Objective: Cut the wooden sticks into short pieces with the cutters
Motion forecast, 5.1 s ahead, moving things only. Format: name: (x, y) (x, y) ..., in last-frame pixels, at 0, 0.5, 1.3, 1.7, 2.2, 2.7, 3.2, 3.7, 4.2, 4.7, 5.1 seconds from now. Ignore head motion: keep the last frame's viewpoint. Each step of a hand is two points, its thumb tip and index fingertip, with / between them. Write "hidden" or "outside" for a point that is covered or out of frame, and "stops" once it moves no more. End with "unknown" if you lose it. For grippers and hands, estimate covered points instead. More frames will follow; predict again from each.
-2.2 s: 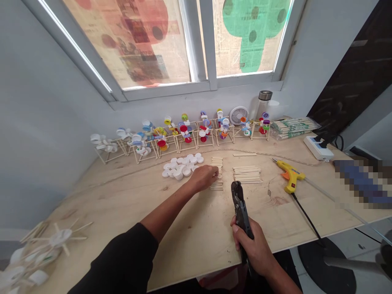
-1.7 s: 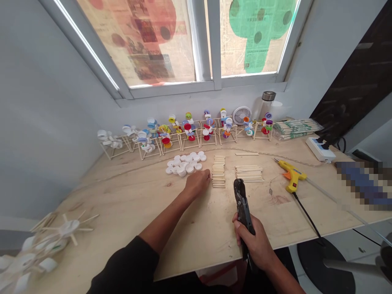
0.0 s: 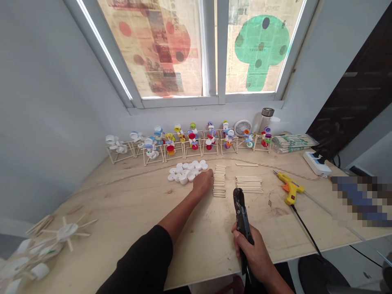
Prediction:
black cutters: (243, 221) (242, 220) (242, 220) (242, 220) (242, 220) (242, 220) (242, 219) (241, 219) (242, 221) (254, 221) (264, 221)
left hand: (211, 179)/(212, 179) (211, 176)/(212, 176) (211, 173)/(211, 173) (212, 173)/(211, 172) (214, 172)/(211, 168) unknown
right hand: (234, 228)/(232, 232) (234, 229)/(232, 234) (234, 228)/(231, 233) (234, 230)/(232, 233) (234, 229)/(232, 233) (234, 229)/(232, 234) (233, 229)/(234, 236) (234, 230)/(233, 234) (235, 229)/(233, 233) (244, 228)/(239, 228) (256, 228)/(248, 224)

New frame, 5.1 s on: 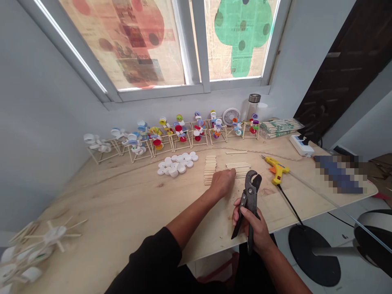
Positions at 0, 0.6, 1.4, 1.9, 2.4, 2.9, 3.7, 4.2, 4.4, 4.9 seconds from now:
black cutters: (250, 201) (250, 200) (253, 204) (244, 202) (234, 200) (230, 198) (230, 199) (230, 200) (234, 205) (227, 218)
wooden stick: hidden (234, 176) (234, 193) (230, 211) (220, 211) (217, 210) (217, 211) (217, 209) (213, 208) (201, 199)
short wooden stick piece: hidden hidden hidden (209, 225) (204, 228) (213, 213) (215, 213) (214, 213) hidden hidden
left hand: (233, 178)/(234, 178) (233, 181)/(235, 180) (227, 202)/(226, 206) (217, 218)/(220, 216) (210, 214)/(212, 221) (215, 215)/(219, 226) (216, 214)/(218, 226) (214, 217)/(214, 231) (210, 216)/(210, 229) (196, 210)/(195, 222)
right hand: (242, 208)/(235, 206) (242, 207)/(236, 205) (242, 206)/(238, 201) (230, 204)/(232, 205) (221, 206)/(223, 208) (218, 204)/(220, 209) (218, 204)/(220, 210) (217, 207)/(219, 208) (221, 212)/(223, 208) (220, 235)/(219, 227)

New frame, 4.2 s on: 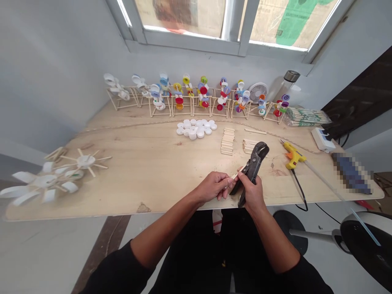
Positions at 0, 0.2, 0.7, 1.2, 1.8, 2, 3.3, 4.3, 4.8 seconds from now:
black cutters: (252, 169) (256, 173) (245, 183) (238, 182) (239, 182) (239, 182) (233, 176) stops
wooden stick: (238, 173) (235, 171) (230, 159) (236, 164) (237, 165) (237, 165) (233, 157) stops
left hand: (235, 179)/(231, 191) (232, 177)/(229, 188) (224, 167)/(220, 177) (228, 168)/(219, 180) (228, 169)/(219, 180) (227, 169)/(217, 180) (224, 159)/(216, 167) (222, 157)/(218, 158) (224, 163)/(223, 163)
right hand: (239, 172)/(239, 173) (243, 176)/(243, 174) (237, 194)/(235, 189) (233, 195)/(230, 190) (233, 195)/(231, 192) (233, 194)/(230, 193) (227, 183)/(230, 188) stops

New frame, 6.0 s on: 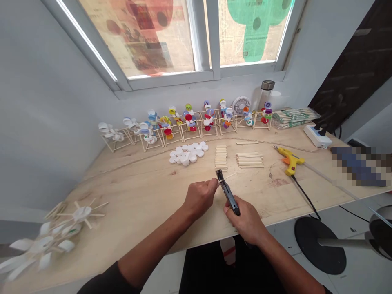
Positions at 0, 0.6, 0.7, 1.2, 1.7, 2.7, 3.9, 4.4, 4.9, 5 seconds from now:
left hand: (217, 185)/(213, 191) (215, 189)/(213, 199) (215, 188)/(213, 200) (217, 187)/(215, 202) (216, 187)/(214, 199) (214, 185)/(215, 197) (212, 192)/(213, 195) (215, 189)/(216, 200) stops
right hand: (227, 208)/(228, 211) (226, 215)/(226, 215) (225, 216)/(226, 215) (225, 215)/(225, 215) stops

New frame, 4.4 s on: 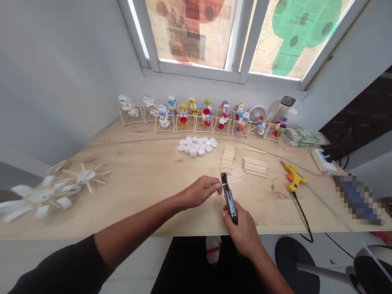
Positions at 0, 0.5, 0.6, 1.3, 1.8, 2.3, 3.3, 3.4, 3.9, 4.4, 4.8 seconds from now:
black cutters: (230, 200) (228, 199) (226, 199) (226, 202) (225, 201) (226, 200) (245, 198) (246, 198) (249, 201) (249, 201) (253, 202)
wooden stick: (230, 183) (229, 182) (228, 182) (229, 183) (229, 184) (228, 183) (233, 183) (233, 183) (232, 183) (228, 175) (228, 175)
left hand: (223, 186)/(220, 197) (224, 184)/(220, 196) (223, 184)/(219, 195) (223, 187)/(220, 195) (224, 186)/(219, 197) (221, 187)/(217, 194) (225, 182)/(223, 187) (229, 183)/(226, 186) (229, 183)/(228, 184) (225, 176)/(226, 177) (220, 178)/(221, 180)
right hand: (225, 212)/(224, 214) (226, 212)/(224, 213) (225, 211)/(224, 213) (224, 214)/(224, 214) (223, 213)/(225, 214) (223, 212)/(225, 213) (237, 203)/(233, 204) (238, 203)/(235, 204) (241, 204)/(237, 206) (242, 204)/(237, 206) (245, 206)/(240, 206)

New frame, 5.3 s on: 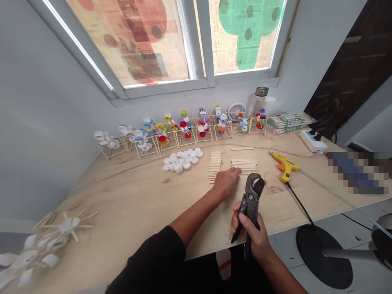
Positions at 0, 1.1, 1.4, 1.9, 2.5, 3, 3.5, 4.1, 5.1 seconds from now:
black cutters: (251, 207) (249, 208) (251, 206) (240, 197) (242, 198) stops
wooden stick: hidden (243, 173) (236, 186) (227, 208) stops
short wooden stick piece: hidden hidden hidden hidden (211, 210) (211, 204) (221, 208) (223, 209) (225, 210)
left hand: (237, 179)/(239, 177) (238, 183)/(240, 181) (228, 193)/(229, 196) (225, 213)/(223, 216) (213, 206)/(216, 209) (218, 206)/(221, 208) (227, 214)/(228, 225) stops
right hand: (241, 214)/(236, 211) (241, 214)/(236, 210) (239, 212)/(237, 205) (226, 200)/(229, 201) (228, 201)/(231, 203) stops

